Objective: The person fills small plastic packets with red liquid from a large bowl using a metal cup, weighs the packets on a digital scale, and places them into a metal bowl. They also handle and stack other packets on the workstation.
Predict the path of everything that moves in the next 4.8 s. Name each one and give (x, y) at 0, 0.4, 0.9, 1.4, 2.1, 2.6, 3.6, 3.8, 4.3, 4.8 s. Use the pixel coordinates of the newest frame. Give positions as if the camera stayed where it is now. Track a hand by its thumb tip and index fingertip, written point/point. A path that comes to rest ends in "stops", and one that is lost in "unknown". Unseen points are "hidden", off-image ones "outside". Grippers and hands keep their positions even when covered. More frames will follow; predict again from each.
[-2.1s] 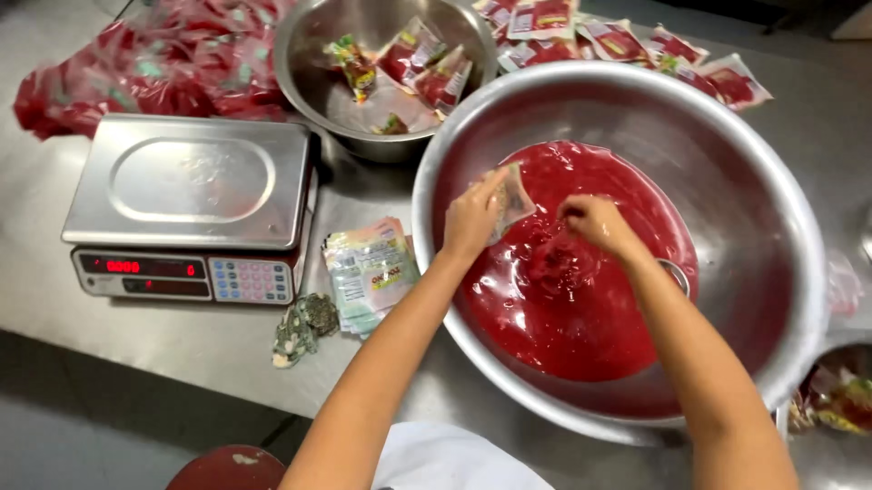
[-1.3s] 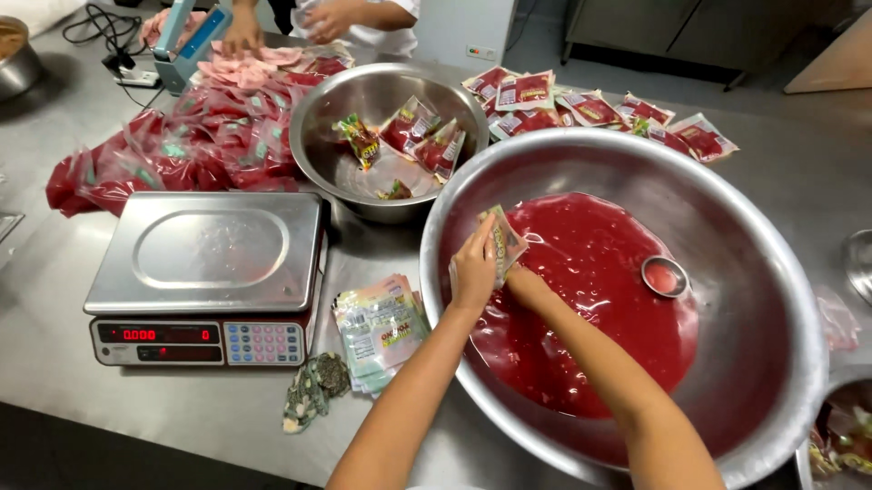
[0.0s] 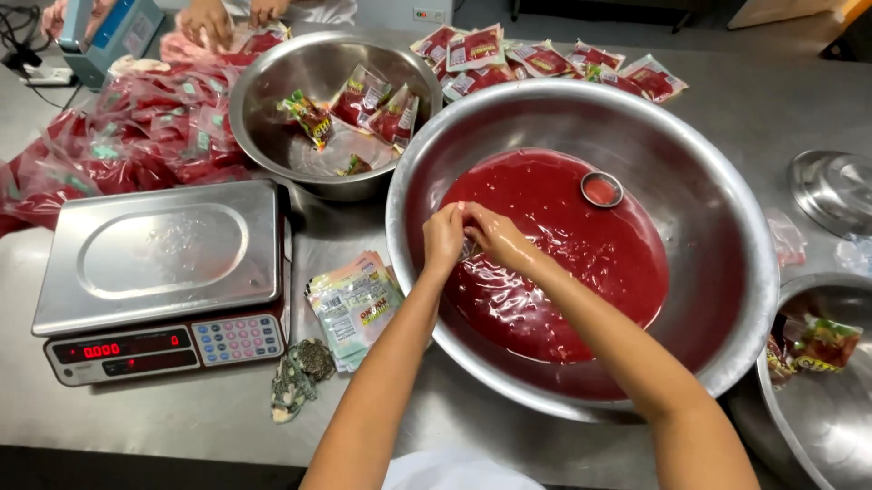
printed plastic packet: (467, 242) (490, 229) (484, 229) (473, 216) (475, 212) (474, 212) (473, 213) (477, 215) (486, 221) (480, 232)
red marinated meat piece: hidden hidden hidden hidden hidden hidden hidden hidden (509, 346) (486, 209)
left hand: (461, 204)/(466, 205) (485, 213)/(492, 208) (473, 207)/(480, 201) (456, 202)/(460, 197) (457, 199)/(458, 195) (458, 199)/(461, 193) (455, 195)/(458, 189) (458, 196)/(460, 191) (473, 198)/(479, 190) (471, 200)/(478, 197)
right hand: (458, 232)/(459, 219) (487, 265)/(489, 261) (494, 255)/(497, 261) (529, 211)/(519, 200) (472, 266)/(472, 252) (511, 233)/(502, 228) (485, 289)/(488, 278) (476, 327)/(481, 309) (510, 354)/(493, 342) (489, 222)/(474, 202)

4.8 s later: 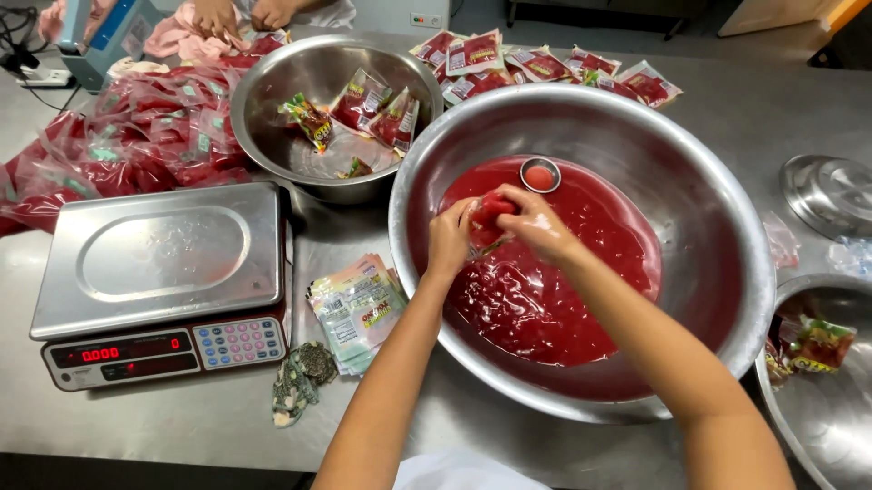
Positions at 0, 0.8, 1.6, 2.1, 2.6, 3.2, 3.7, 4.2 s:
printed plastic packet: (485, 234) (481, 216) (171, 244) (177, 252) (227, 224) (471, 177) (470, 201) (486, 213)
small metal cup: (540, 176) (540, 176) (540, 176) (540, 176) (540, 176) (513, 196) (512, 193) (523, 167)
left hand: (475, 202)/(483, 199) (459, 177)/(464, 180) (239, 215)/(201, 195) (226, 218)/(197, 200) (195, 200)/(201, 193) (468, 139)/(477, 137) (461, 170)/(465, 177) (478, 184)/(480, 199)
right hand: (494, 224)/(480, 204) (504, 208)/(496, 209) (491, 295)/(482, 293) (490, 296)/(479, 278) (562, 186)/(588, 173) (521, 208)/(526, 202) (525, 203)/(525, 202) (541, 168)/(541, 168)

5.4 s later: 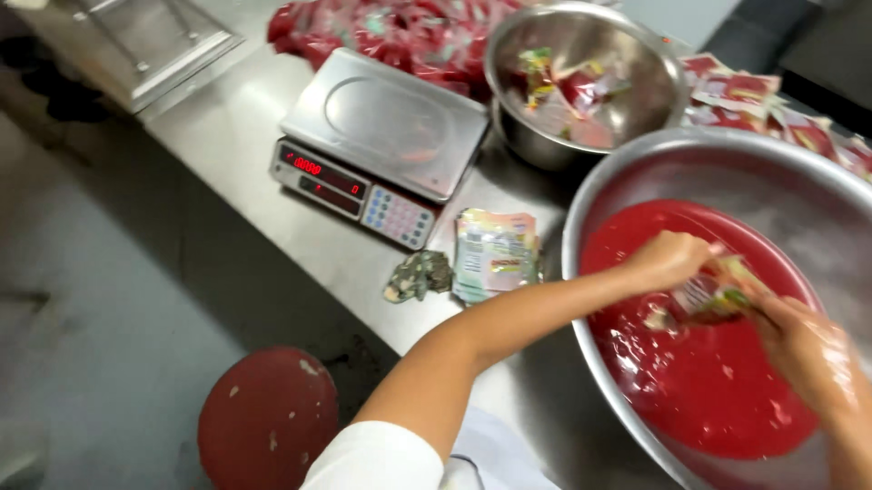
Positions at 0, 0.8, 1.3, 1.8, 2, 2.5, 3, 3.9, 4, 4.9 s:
printed plastic packet: (717, 290) (413, 90) (388, 112) (386, 111) (386, 111) (377, 110) (538, 63) (616, 111) stops
left hand: (722, 243)/(714, 274) (393, 42)/(401, 60) (368, 83)/(372, 92) (358, 77)/(362, 81) (356, 72)/(360, 81) (359, 71)/(364, 83) (298, 49)/(310, 57) (473, 181)/(477, 170) (495, 248)/(500, 236) (499, 260)/(503, 262)
right hand: (753, 315)/(745, 293) (432, 90)/(428, 80) (390, 106)/(401, 51) (396, 109)/(411, 59) (378, 111)/(396, 60) (377, 116)/(386, 82) (558, 40)/(558, 42) (598, 51)/(599, 48) (544, 99)/(543, 100) (504, 272)/(502, 276)

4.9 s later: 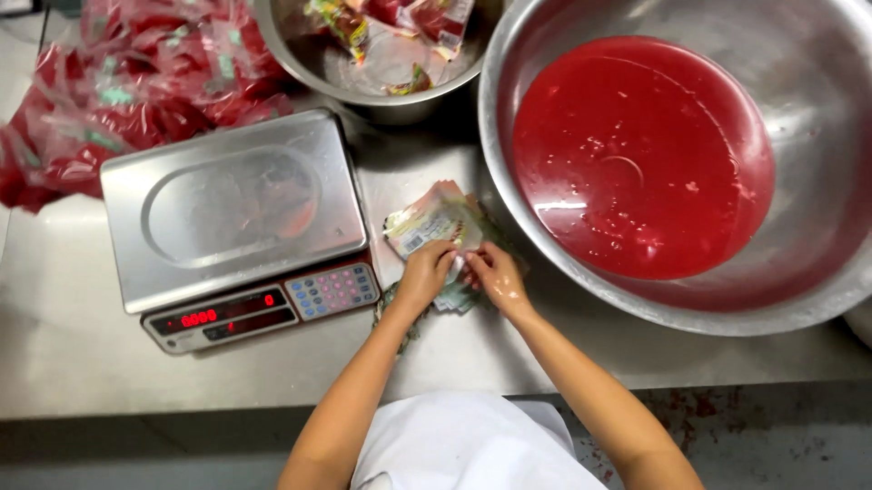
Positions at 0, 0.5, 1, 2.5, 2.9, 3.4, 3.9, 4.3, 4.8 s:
printed plastic packet: (433, 229) (429, 174) (457, 153) (562, 116) (554, 119) (551, 117) (555, 109) (554, 118) (553, 142)
small metal cup: hidden hidden hidden (783, 93) (805, 66) stops
red marinated meat piece: hidden hidden hidden hidden hidden hidden (598, 141) (632, 82) (580, 122)
left hand: (454, 251)/(458, 249) (457, 196)/(441, 183) (468, 174)/(475, 152) (574, 101)/(583, 74) (564, 106)/(575, 77) (558, 107)/(566, 79) (554, 102)/(555, 84) (559, 105)/(556, 97) (552, 101)/(550, 99)
right hand: (466, 255)/(466, 258) (447, 195)/(452, 182) (495, 181)/(496, 167) (690, 108)/(696, 96) (605, 50)/(638, 43) (526, 114)/(534, 123) (605, 153)/(587, 137) (614, 103)/(609, 80) (581, 131)/(577, 101)

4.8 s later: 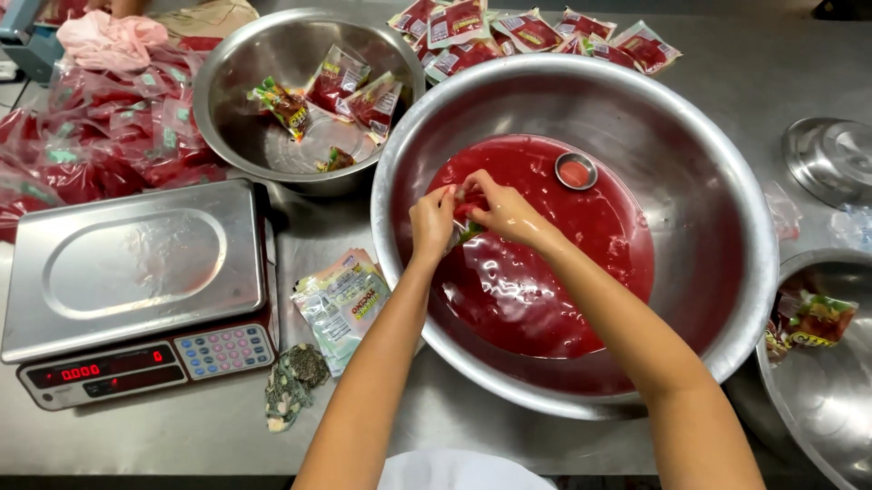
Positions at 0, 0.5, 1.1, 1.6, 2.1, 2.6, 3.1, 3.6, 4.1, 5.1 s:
printed plastic packet: (465, 222) (453, 199) (456, 202) (464, 207) (467, 208) (482, 210) (220, 203) (164, 250) (129, 261) (161, 244)
left hand: (453, 187)/(455, 185) (427, 181)/(429, 174) (432, 182)/(435, 176) (443, 187)/(445, 183) (447, 185)/(453, 176) (464, 200)/(470, 188) (168, 172)/(179, 168) (142, 228)/(103, 210) (207, 269)/(189, 247) (153, 270)/(137, 255)
right hand: (468, 216)/(464, 190) (516, 168)/(506, 163) (481, 225)/(473, 216) (497, 179)/(489, 168) (483, 192)/(476, 178) (501, 194)/(502, 193) (545, 216)/(542, 212) (513, 225)/(503, 224) (537, 216)/(527, 209) (573, 260)/(575, 244)

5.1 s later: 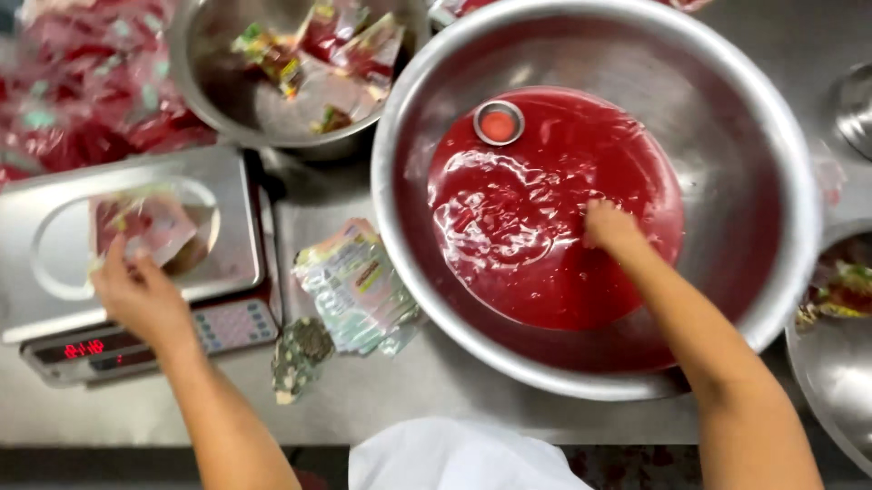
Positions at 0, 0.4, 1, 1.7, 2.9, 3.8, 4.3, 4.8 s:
printed plastic packet: (143, 229) (146, 230) (142, 233) (133, 236) (148, 204) (475, 200) (483, 232) (221, 157)
small metal cup: (499, 122) (499, 122) (499, 122) (499, 122) (499, 122) (530, 180) (513, 201) (486, 210)
left hand: (138, 255)/(120, 240) (156, 247)/(141, 230) (124, 255)/(103, 238) (121, 239)/(99, 227) (97, 172)/(109, 171) (484, 151)/(485, 152) (492, 177)/(501, 177) (171, 114)/(193, 120)
right hand: (586, 233)/(588, 215) (496, 255)/(478, 242) (566, 189)/(561, 184) (493, 210)/(480, 202) (504, 204)/(503, 180) (547, 202)/(535, 191) (510, 214)/(495, 186) (549, 174)/(541, 177)

